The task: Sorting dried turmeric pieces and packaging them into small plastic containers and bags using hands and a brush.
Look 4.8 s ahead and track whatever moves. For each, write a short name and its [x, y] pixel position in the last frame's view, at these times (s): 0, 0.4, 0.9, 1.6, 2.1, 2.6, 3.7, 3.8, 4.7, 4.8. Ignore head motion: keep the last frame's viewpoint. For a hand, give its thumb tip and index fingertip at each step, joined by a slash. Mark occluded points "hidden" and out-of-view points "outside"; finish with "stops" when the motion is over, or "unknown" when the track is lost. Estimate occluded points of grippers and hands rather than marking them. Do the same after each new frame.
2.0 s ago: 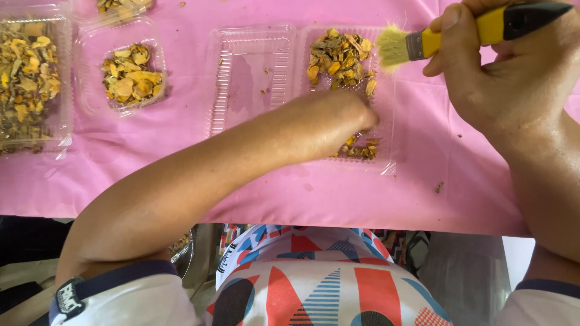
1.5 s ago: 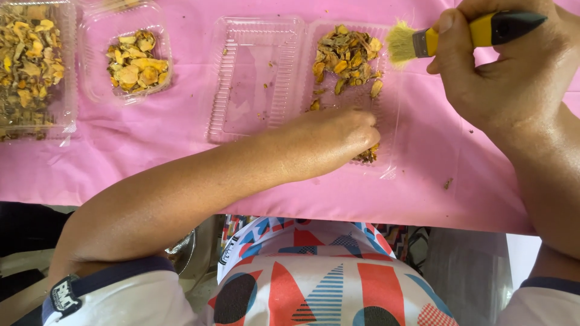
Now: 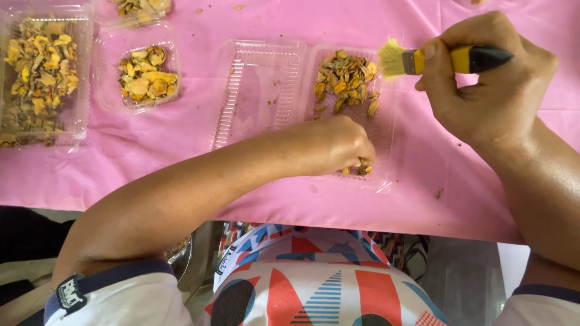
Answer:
yellow paintbrush with black tip: [446, 61] [475, 90] [468, 91] [455, 58] [448, 61] [436, 67] [433, 68] stops
left hand: [347, 163]/[343, 167] [341, 99]/[344, 88] [336, 71]/[338, 56] [333, 58]/[327, 63] [310, 116]/[314, 117] [301, 147]/[312, 162] [304, 168]/[313, 161] [313, 166]/[311, 161] [283, 163]/[294, 169] [284, 162]/[294, 169]
right hand: [434, 32]/[445, 46] [479, 61]/[485, 66] [458, 61]/[460, 74] [445, 29]/[454, 48] [438, 34]/[450, 49] [423, 42]/[432, 53] [417, 45]/[425, 54] [416, 45]/[430, 56] stops

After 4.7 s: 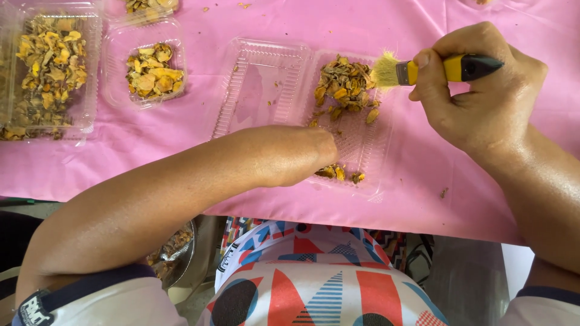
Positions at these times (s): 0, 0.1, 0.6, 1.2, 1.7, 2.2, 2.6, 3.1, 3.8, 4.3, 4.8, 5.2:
yellow paintbrush with black tip: [437, 70] [436, 71] [439, 71] [452, 111] [473, 131] [508, 64] [483, 68] [397, 90] [383, 98] [393, 87] [389, 105] [372, 122]
left hand: [287, 161]/[297, 167] [288, 161]/[298, 167] [287, 160]/[306, 158] [338, 104]/[342, 92] [340, 85]/[343, 71] [360, 72]/[356, 76] [343, 80]/[351, 77] [288, 181]/[320, 175] [320, 181]/[337, 172] [281, 119]/[302, 118] [310, 125]/[292, 116] [280, 102]/[295, 107]
right hand: [427, 45]/[438, 57] [423, 47]/[435, 59] [426, 45]/[438, 58] [442, 89]/[446, 85] [455, 107]/[425, 109] [516, 30]/[497, 42] [459, 44]/[459, 49] [385, 87]/[380, 79] [359, 100]/[365, 92] [379, 86]/[386, 75] [375, 109]/[379, 92] [354, 139]/[366, 110]

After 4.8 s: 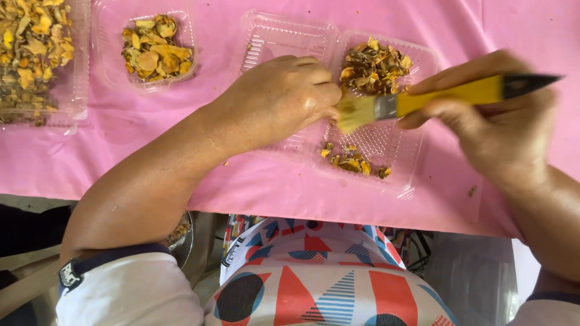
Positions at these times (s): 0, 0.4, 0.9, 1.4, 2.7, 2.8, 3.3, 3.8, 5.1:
yellow paintbrush with black tip: [444, 98] [419, 116] [383, 135] [405, 136] [411, 156] [392, 154] [422, 158] [470, 115] [432, 111]
open clear clamshell container with turmeric: [330, 100] [325, 99] [319, 91] [317, 98] [319, 104] [319, 105] [321, 106] [334, 103] [296, 112]
left hand: [338, 115]/[318, 105] [307, 89]/[324, 95] [289, 128]/[287, 132] [272, 156]/[272, 162] [281, 151]/[281, 160] [287, 150]/[296, 162] [290, 155]/[294, 164] [320, 145]/[322, 151] [328, 184]/[321, 168]
right hand: [430, 102]/[430, 83] [398, 135]/[412, 102] [376, 153]/[389, 133] [380, 153]/[409, 128] [387, 162]/[399, 144] [371, 175]/[373, 152] [395, 159]/[401, 148] [429, 114]/[439, 103] [414, 115]/[415, 103]

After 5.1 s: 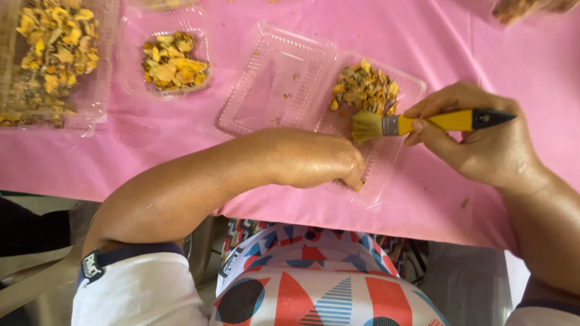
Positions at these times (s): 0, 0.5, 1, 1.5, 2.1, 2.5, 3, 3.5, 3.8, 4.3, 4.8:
yellow paintbrush with black tip: [432, 122] [427, 123] [423, 125] [438, 119] [466, 148] [456, 146] [459, 129] [413, 172] [412, 172] [385, 151] [430, 187]
open clear clamshell container with turmeric: [322, 109] [322, 109] [322, 109] [322, 109] [322, 109] [322, 109] [322, 109] [322, 109] [308, 115] [309, 105] [311, 106]
left hand: [335, 189]/[329, 172] [308, 164]/[322, 170] [317, 164]/[330, 192] [324, 167]/[330, 186] [344, 123]/[360, 108] [354, 84]/[357, 73] [336, 82]/[370, 64] [293, 153]/[296, 167] [287, 181]/[291, 200] [291, 207]/[305, 198] [294, 201]/[324, 184]
right hand: [415, 126]/[417, 115] [412, 126]/[410, 115] [407, 130]/[403, 118] [422, 124]/[427, 113] [453, 141]/[463, 136] [440, 142]/[447, 138] [438, 123]/[447, 115] [402, 192]/[390, 168] [397, 186]/[395, 167] [391, 171]/[377, 152] [413, 193]/[398, 196]

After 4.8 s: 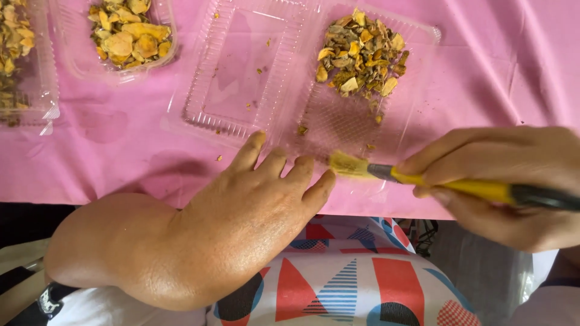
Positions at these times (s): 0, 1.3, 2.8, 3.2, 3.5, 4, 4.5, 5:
yellow paintbrush with black tip: [458, 184] [384, 184] [562, 143] outside outside [421, 26] [349, 49] [428, 71]
open clear clamshell container with turmeric: [301, 81] [292, 105] [350, 114] [399, 106] [403, 73] [421, 82] [425, 71] [428, 65]
left hand: [290, 197]/[324, 174] [239, 62]/[248, 69] [270, 83]/[288, 87] [312, 200]/[361, 159] [308, 140]/[373, 132] [317, 51]/[309, 27] [326, 50]/[322, 47] [321, 45]/[321, 40]
right hand: [435, 190]/[415, 194] [402, 210]/[377, 179] [499, 156]/[495, 137] [493, 54]/[448, 40] outside [408, 33]/[407, 23] [364, 82]/[348, 60] [441, 72]/[422, 46]

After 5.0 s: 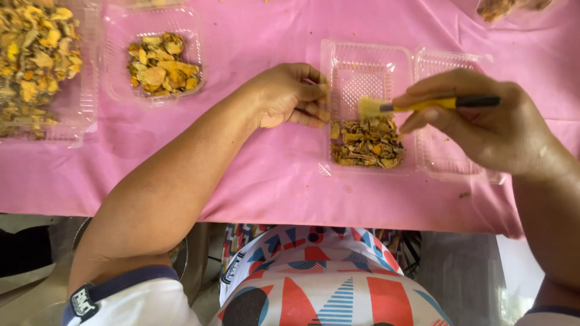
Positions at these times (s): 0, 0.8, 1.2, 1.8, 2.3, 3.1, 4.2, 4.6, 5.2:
yellow paintbrush with black tip: [428, 105] [465, 125] [483, 145] stops
small clear plastic bag: hidden hidden hidden hidden [376, 24] [370, 38] [373, 61] [373, 52] outside
left hand: [327, 93]/[326, 89] [279, 61]/[293, 41] [280, 57]/[300, 39] [329, 47]/[346, 15] [392, 52]/outside [365, 72]/outside [378, 123]/[405, 57] [367, 125]/[399, 45] [350, 90]/[396, 6]
right hand: [425, 112]/[410, 95] [475, 150]/[438, 136] outside unknown

